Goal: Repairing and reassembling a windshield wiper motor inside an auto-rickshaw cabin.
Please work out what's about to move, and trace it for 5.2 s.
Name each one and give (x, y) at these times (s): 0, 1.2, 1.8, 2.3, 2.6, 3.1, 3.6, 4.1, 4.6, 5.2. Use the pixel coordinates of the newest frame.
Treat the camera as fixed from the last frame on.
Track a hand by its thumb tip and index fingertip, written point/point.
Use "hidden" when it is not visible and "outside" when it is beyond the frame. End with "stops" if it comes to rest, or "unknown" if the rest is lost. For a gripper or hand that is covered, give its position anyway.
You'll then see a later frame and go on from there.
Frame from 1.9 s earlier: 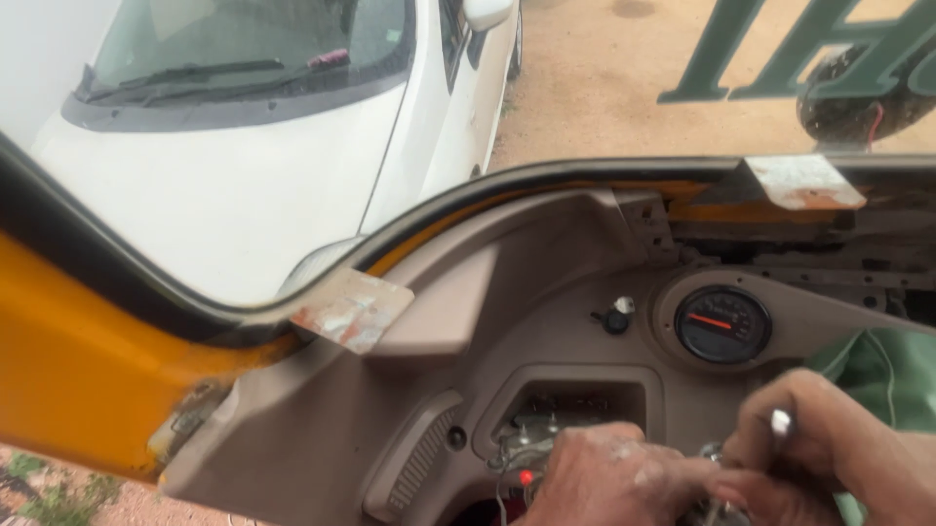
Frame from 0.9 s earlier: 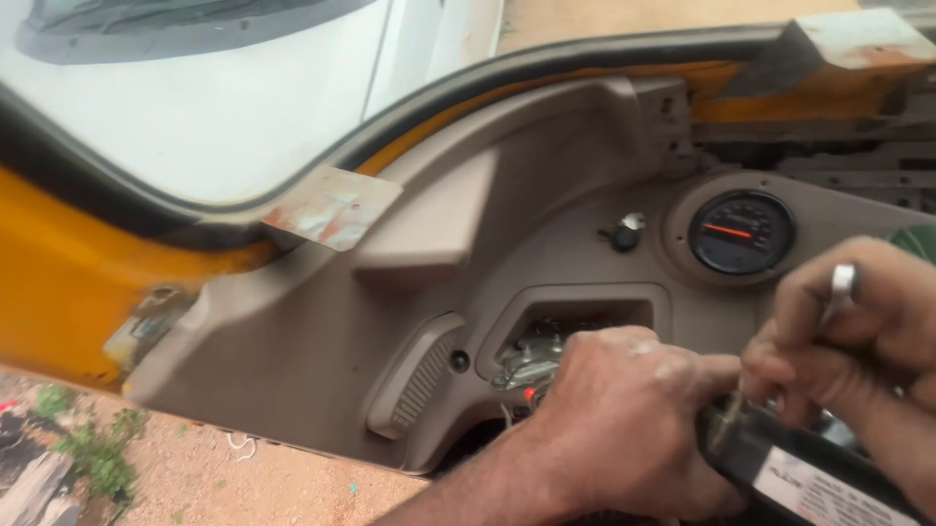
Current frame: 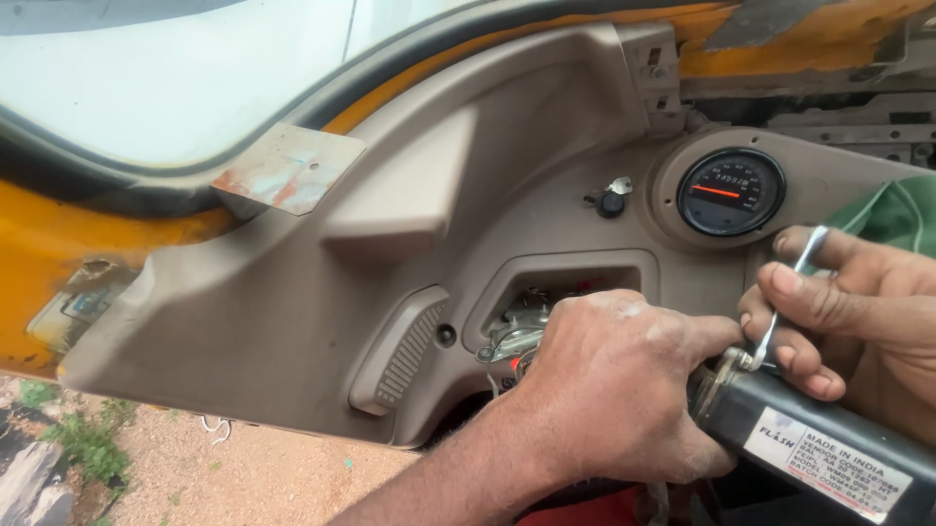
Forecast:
black wiper motor with metal gear housing: (739, 412) (683, 432) (691, 435) (688, 438) (744, 462) (723, 448) (716, 422) (918, 246) (933, 326) (917, 341)
small silver wrench: (785, 297) (735, 367) (736, 372) (744, 370) (750, 387) (761, 415) (863, 326) outside outside outside
left hand: (716, 443)/(715, 377) (691, 481)/(714, 380) (669, 465)/(682, 403) (671, 464)/(707, 401) (707, 484)/(761, 431) (679, 434)/(735, 409) (687, 429)/(732, 408) (912, 311)/(852, 245) outside/(902, 272) outside/(890, 252)
right hand: (794, 266)/(780, 264) (752, 369)/(727, 331) (756, 374)/(734, 340) (808, 383)/(783, 334) unknown

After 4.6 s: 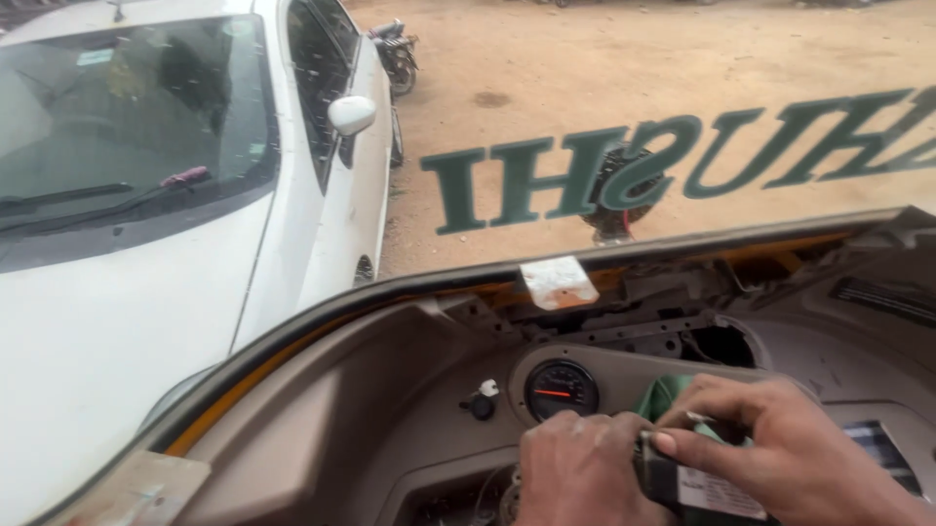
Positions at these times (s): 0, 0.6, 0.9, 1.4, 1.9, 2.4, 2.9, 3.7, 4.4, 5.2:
small silver wrench: (696, 419) (705, 424) (707, 429) (711, 412) (690, 443) (672, 442) (673, 441) (740, 423) (793, 409) (696, 407)
left hand: (662, 474)/(638, 440) (684, 492)/(635, 421) (662, 478)/(637, 418) (684, 492)/(638, 434) (684, 475)/(649, 448) (669, 461)/(644, 444) (672, 470)/(644, 448) (661, 464)/(647, 451) (679, 466)/(648, 452) (683, 477)/(647, 455)
right hand: (657, 438)/(669, 445) (664, 448)/(675, 456) (672, 445)/(678, 449) (674, 447)/(678, 444) (708, 448)/(693, 445) (696, 428)/(668, 435) (703, 430)/(667, 435) outside/(803, 521) (809, 405)/(811, 395) (700, 378)/(688, 366)

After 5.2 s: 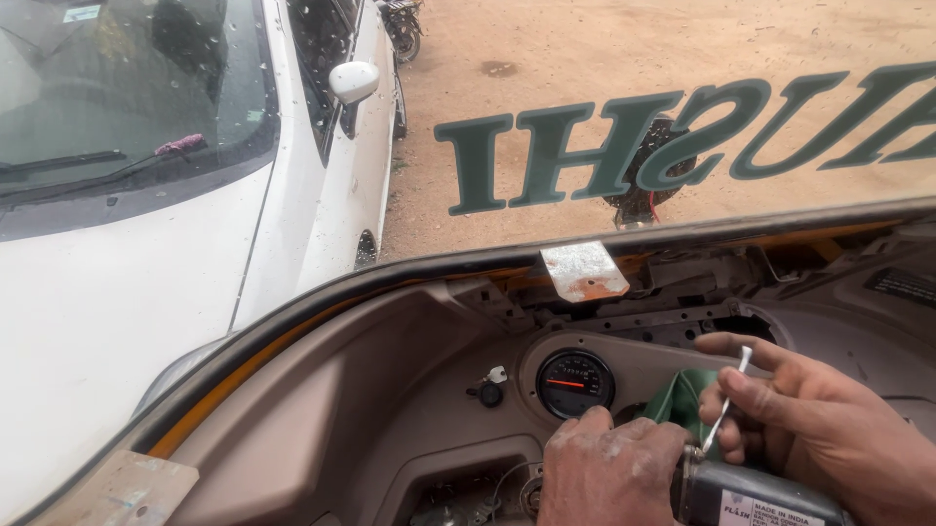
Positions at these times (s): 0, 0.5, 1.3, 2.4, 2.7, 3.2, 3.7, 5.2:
black wiper motor with metal gear housing: (702, 494) (692, 474) (708, 491) stops
small silver wrench: (727, 400) (730, 393) (735, 380) (772, 458) (783, 454) (793, 443) (796, 447) (805, 443)
left hand: (716, 480)/(675, 452) (702, 469)/(679, 447) (707, 500)/(670, 458) (708, 486)/(668, 450) (696, 507)/(671, 447) (690, 504)/(671, 452) (688, 514)/(671, 448) (702, 493)/(674, 448)
right hand: (735, 370)/(719, 355) (755, 493)/(728, 483) (739, 380)/(731, 367) (712, 465)/(720, 451) (715, 460)/(724, 450) (711, 454)/(720, 452) (713, 454)/(720, 449) (726, 459)/(729, 446)

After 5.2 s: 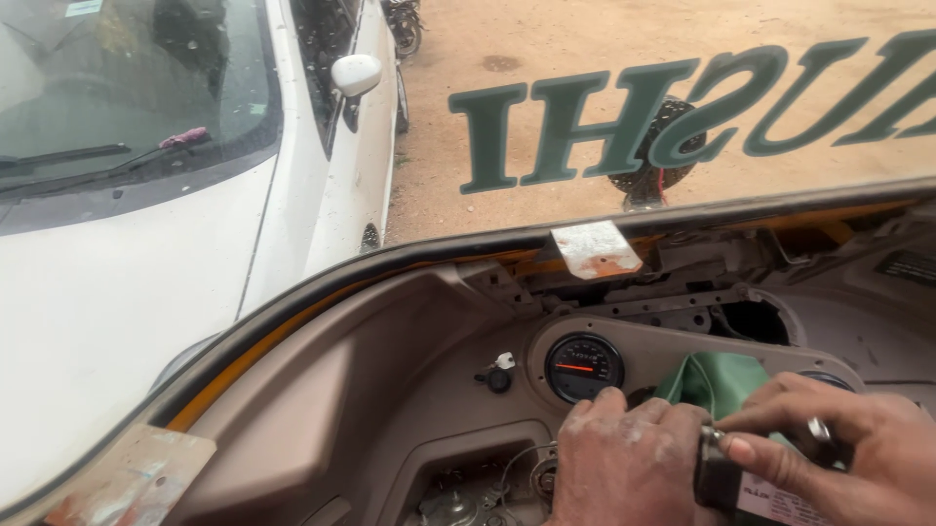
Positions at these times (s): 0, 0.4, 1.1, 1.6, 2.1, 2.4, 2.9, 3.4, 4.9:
small silver wrench: (815, 431) (822, 408) (836, 426) (839, 432) (838, 426) (828, 427) (829, 431) (838, 435) (808, 455)
left hand: (711, 481)/(682, 436) (712, 492)/(683, 435) (698, 390)/(689, 432) (692, 437)/(684, 437) (628, 507)/(660, 422) (628, 514)/(662, 423) (638, 513)/(655, 422) (627, 516)/(648, 391) (637, 498)/(639, 430)
right hand: (735, 448)/(737, 435) (747, 447)/(740, 435) (745, 433)/(749, 437) (750, 436)/(754, 438) (747, 440)/(744, 437) (743, 439)/(742, 439) (741, 440)/(743, 443) (745, 442)/(745, 444) (727, 437)/(738, 442)

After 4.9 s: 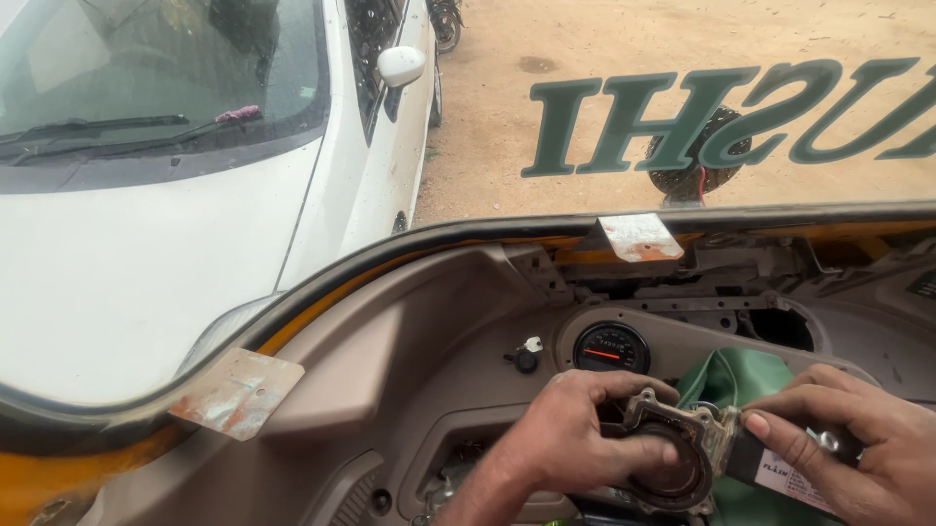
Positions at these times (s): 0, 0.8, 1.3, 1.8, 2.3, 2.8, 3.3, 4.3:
black wiper motor with metal gear housing: (731, 451) (726, 452) (735, 455) (743, 459) (735, 459) (737, 459) (740, 466) (741, 468)
small silver wrench: (825, 441) (858, 418) (852, 416) (859, 422) (863, 426) (872, 428) (877, 440) (873, 431)
left hand: (668, 461)/(669, 404) (655, 364)/(671, 397) (731, 394)/(715, 420) (728, 392)/(724, 410) (720, 395)/(705, 412) (726, 398)/(707, 415) (732, 404)/(711, 423) (731, 390)/(705, 430)
right hand: (747, 422)/(757, 428) (757, 431)/(761, 428) (748, 426)/(761, 428) (766, 437)/(769, 434) (758, 431)/(766, 433) (759, 430)/(762, 428) (766, 435)/(769, 429) (764, 439)/(773, 428)

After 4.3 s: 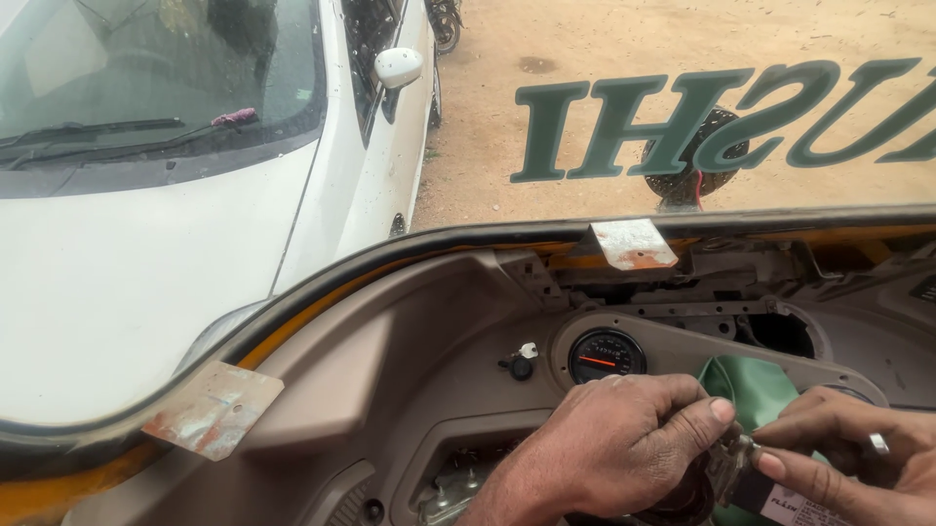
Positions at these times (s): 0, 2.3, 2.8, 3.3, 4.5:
black wiper motor with metal gear housing: (739, 484) (653, 503) (736, 498) (777, 499) (768, 489)
left hand: (726, 405)/(700, 445) (782, 477)/(779, 465) (788, 456)/(766, 454) (816, 517)/(762, 429) (819, 441)/(786, 448)

